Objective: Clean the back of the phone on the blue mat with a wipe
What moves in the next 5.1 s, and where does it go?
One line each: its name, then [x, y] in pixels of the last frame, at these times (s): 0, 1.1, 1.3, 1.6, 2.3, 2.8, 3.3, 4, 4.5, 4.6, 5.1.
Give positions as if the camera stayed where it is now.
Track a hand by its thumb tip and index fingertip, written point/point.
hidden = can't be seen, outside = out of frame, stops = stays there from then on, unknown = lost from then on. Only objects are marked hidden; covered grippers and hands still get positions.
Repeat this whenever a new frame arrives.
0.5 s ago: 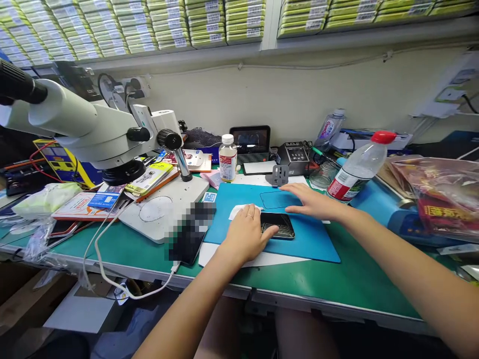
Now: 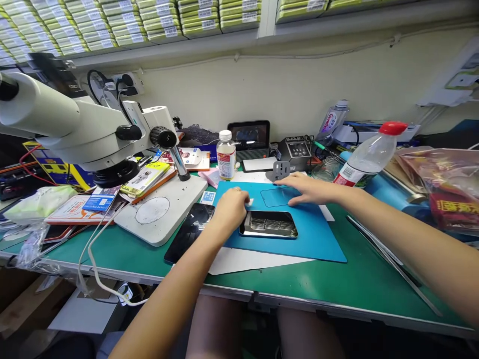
white wipe: [248, 203] [243, 192] stops
clear glass screen protector: [281, 197] [301, 192] [289, 204] [278, 217] [270, 220] [267, 220] [266, 220] [265, 222] stops
left hand: [240, 199]/[249, 202] [291, 223]/[292, 189] [273, 229]/[272, 189] [260, 232]/[261, 196] [250, 232]/[253, 201] [250, 231]/[254, 210] [251, 233]/[253, 212] stops
right hand: [288, 204]/[273, 184] [300, 203]/[292, 171] [301, 220]/[298, 177] [297, 226]/[290, 196] [286, 235]/[280, 210] [287, 239]/[281, 209] [289, 239]/[282, 211] [289, 239]/[281, 211] [290, 243]/[281, 213] stops

